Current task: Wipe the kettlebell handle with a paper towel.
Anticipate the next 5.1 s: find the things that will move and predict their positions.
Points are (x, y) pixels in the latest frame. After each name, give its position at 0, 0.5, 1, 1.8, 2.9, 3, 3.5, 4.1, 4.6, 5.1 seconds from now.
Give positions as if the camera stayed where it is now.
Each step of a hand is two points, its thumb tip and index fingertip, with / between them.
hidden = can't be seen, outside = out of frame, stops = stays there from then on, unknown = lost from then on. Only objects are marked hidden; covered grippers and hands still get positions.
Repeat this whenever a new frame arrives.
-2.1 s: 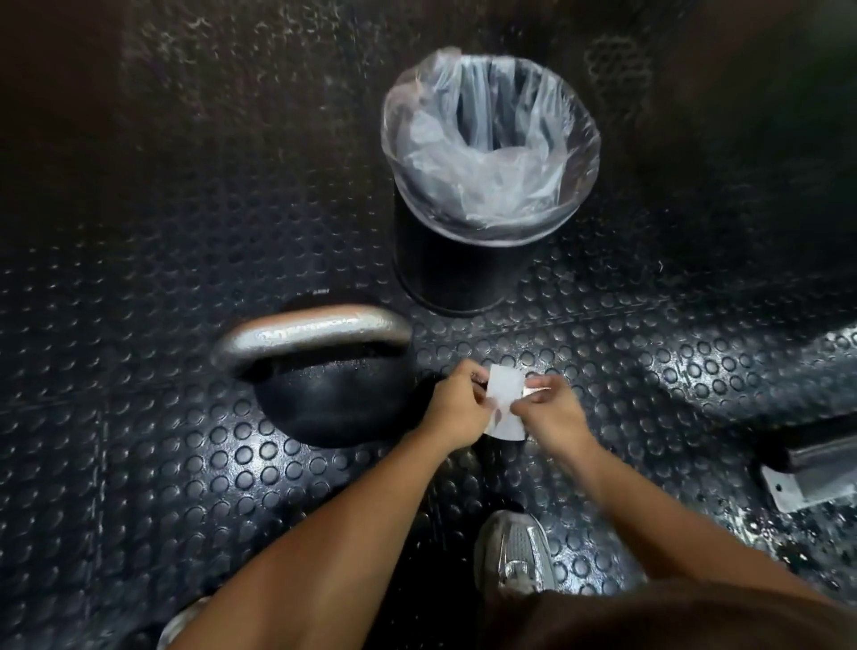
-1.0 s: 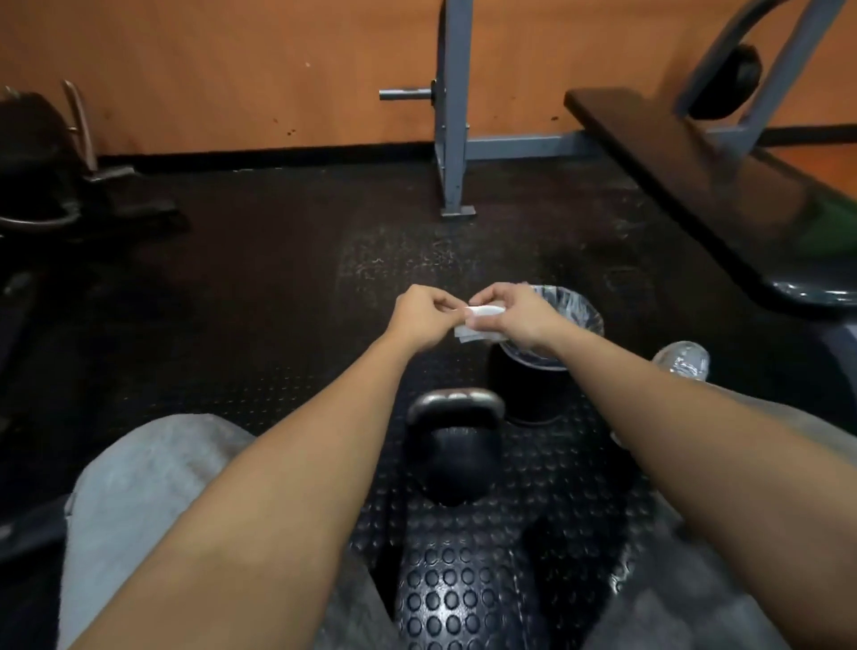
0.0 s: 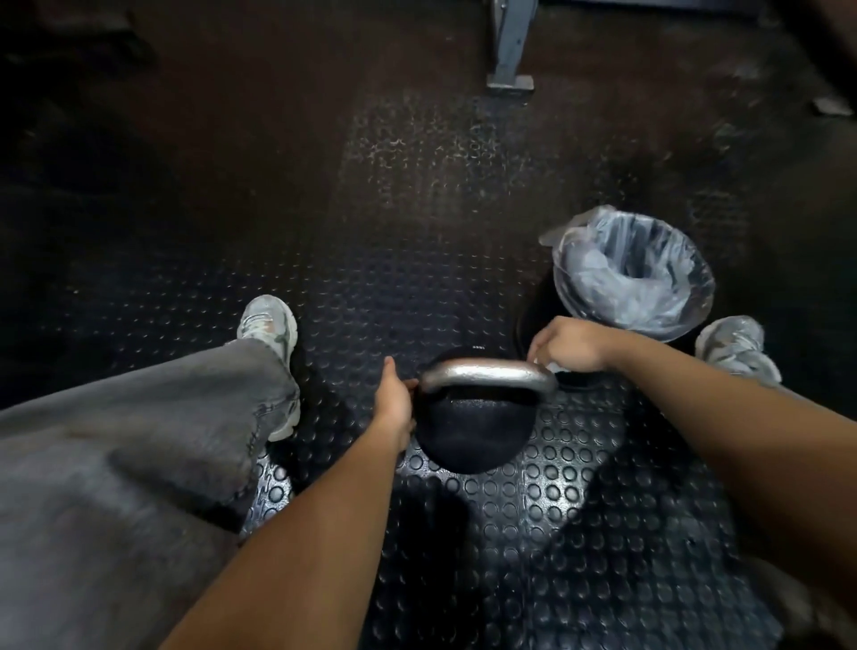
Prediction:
white paper towel: (553, 366) (546, 360) (526, 360) (474, 352) (505, 353) (524, 359) (523, 364) (514, 357) (492, 355) (483, 351)
right hand: (547, 359)/(532, 372) (540, 348)/(522, 363) (526, 349)/(524, 363) (485, 335)/(464, 349) (512, 334)/(492, 349) (526, 344)/(519, 362) (528, 348)/(528, 366) (505, 340)/(499, 358) (482, 336)/(480, 355) (481, 335)/(471, 353)

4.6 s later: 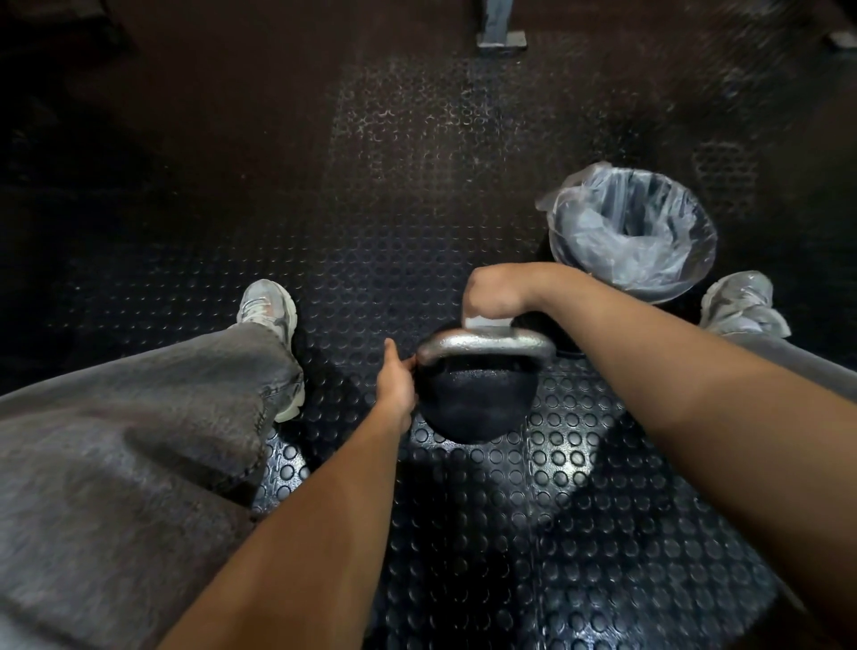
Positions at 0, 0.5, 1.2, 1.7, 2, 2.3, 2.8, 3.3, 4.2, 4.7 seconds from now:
white paper towel: (487, 323) (478, 319) (499, 322) (503, 320) (466, 320) (510, 326) (509, 325) (511, 331) (512, 321) (494, 324)
right hand: (476, 304)/(476, 324) (475, 303)/(466, 322) (506, 300)/(502, 319) (513, 300)/(500, 319) (469, 301)/(453, 316) (500, 310)/(507, 326) (498, 307)/(503, 325) (499, 311)/(502, 328) (510, 307)/(505, 316) (500, 306)/(487, 321)

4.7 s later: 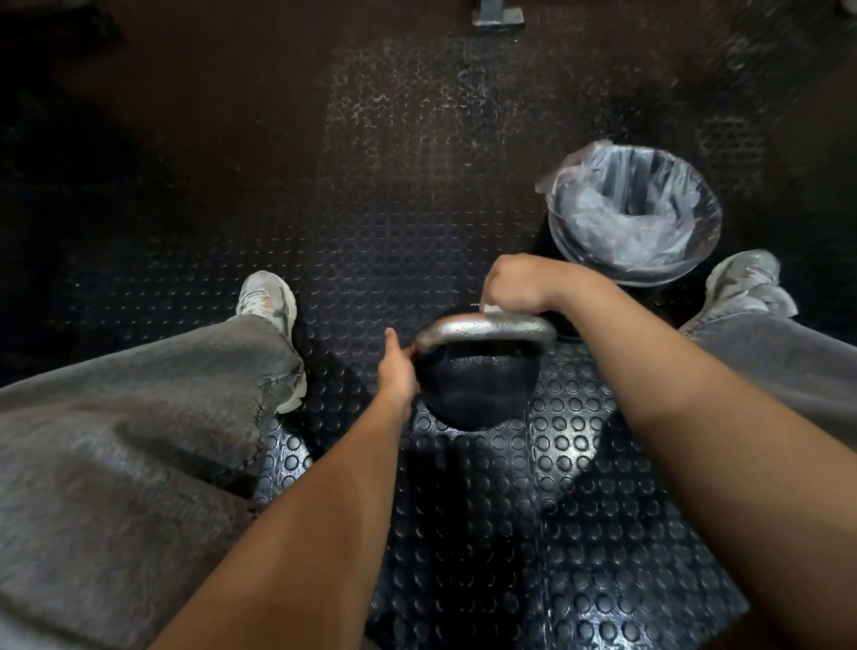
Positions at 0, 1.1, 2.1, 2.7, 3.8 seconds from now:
right hand: (499, 291)/(486, 307) (483, 287)/(466, 308) (482, 290)/(469, 311) (488, 285)/(466, 304) (513, 284)/(497, 302)

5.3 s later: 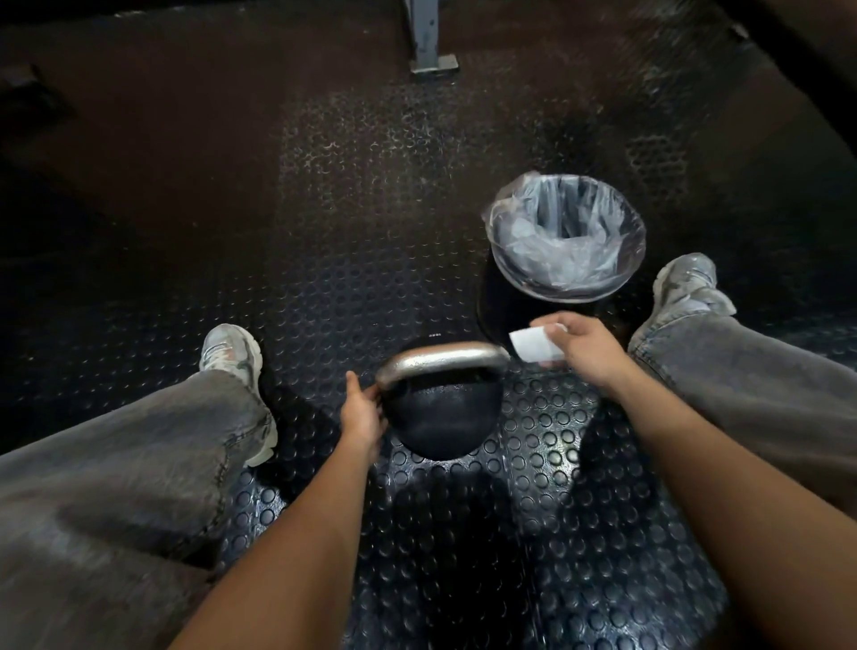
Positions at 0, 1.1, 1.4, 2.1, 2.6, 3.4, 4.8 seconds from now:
white paper towel: (537, 344) (503, 341) (520, 364) (493, 334) (500, 339) (525, 357) (499, 335)
right hand: (548, 329)/(533, 331) (494, 327)/(482, 337) (508, 350)/(494, 356) (487, 319)/(475, 331) (486, 326)/(475, 338) (520, 342)/(506, 350) (497, 315)/(482, 325)

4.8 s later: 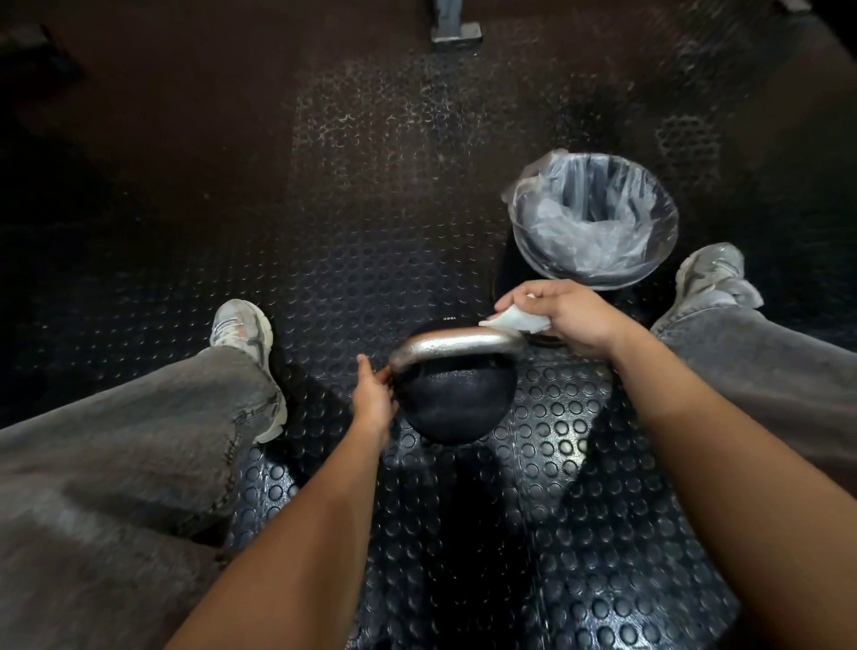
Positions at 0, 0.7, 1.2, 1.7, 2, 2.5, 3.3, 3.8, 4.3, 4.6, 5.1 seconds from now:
white paper towel: (517, 320) (539, 341) (539, 335) (543, 341) (517, 326) (522, 330) (540, 339) (536, 332) (527, 323) (531, 342) (533, 348)
right hand: (516, 300)/(500, 310) (532, 324)/(516, 330) (532, 314)/(517, 324) (539, 322)/(522, 328) (504, 307)/(489, 319) (506, 314)/(494, 328) (534, 318)/(518, 324) (527, 319)/(513, 320) (523, 305)/(506, 311) (515, 320)/(501, 332) (523, 326)/(505, 334)

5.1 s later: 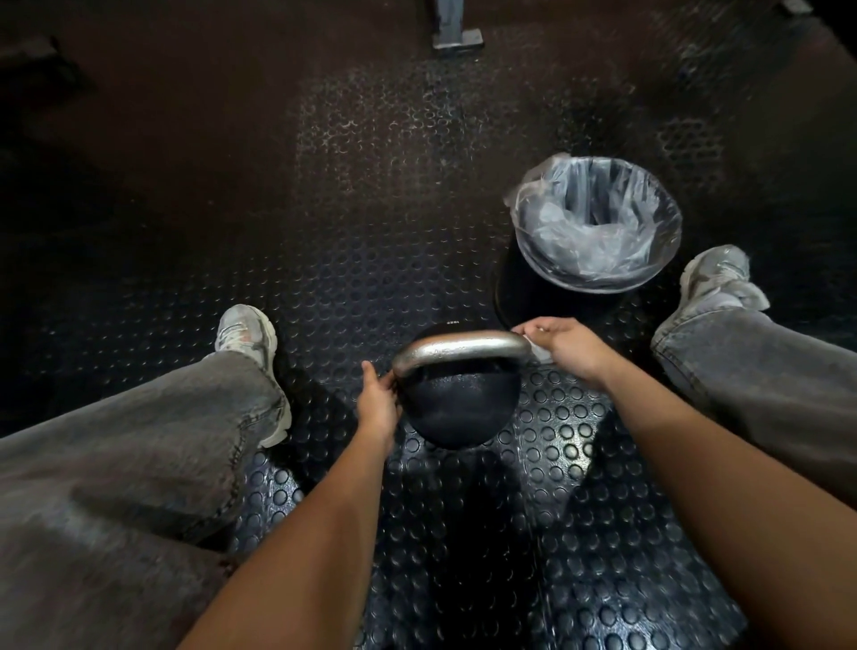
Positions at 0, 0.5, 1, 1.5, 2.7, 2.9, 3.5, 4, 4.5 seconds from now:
white paper towel: (538, 351) (543, 352) (545, 354) (547, 346) (538, 349) (521, 325) (515, 322) (513, 323) (522, 332)
right hand: (527, 329)/(510, 337) (536, 332)/(519, 339) (539, 333)/(522, 340) (542, 326)/(524, 335) (524, 326)/(510, 337) (511, 305)/(497, 318) (508, 300)/(494, 312) (497, 306)/(486, 322) (499, 316)/(489, 333)

